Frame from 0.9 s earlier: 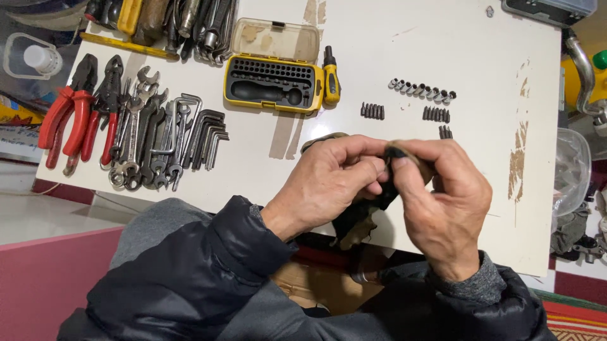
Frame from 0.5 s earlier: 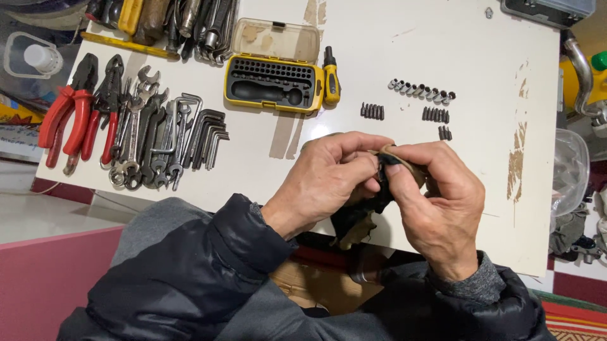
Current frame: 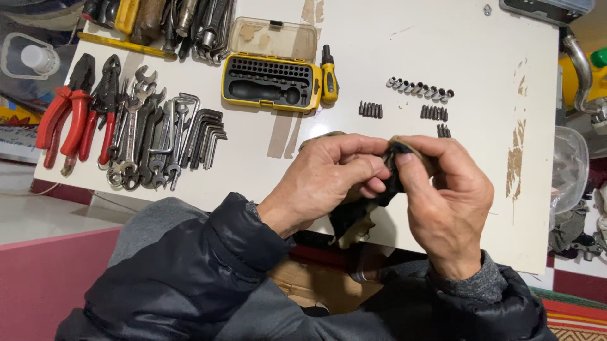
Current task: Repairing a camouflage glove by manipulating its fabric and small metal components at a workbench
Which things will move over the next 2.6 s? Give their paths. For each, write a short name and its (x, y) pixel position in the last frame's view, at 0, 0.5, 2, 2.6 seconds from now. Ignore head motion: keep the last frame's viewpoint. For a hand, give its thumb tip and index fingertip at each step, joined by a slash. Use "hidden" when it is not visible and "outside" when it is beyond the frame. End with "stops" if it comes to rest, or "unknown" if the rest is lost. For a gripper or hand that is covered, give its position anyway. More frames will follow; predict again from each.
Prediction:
left hand: (380, 164)/(394, 151) (377, 165)/(391, 152) (373, 159)/(386, 153) (374, 165)/(386, 162)
right hand: (406, 155)/(402, 142) (408, 152)/(403, 140) (400, 158)/(397, 142) (392, 163)/(386, 149)

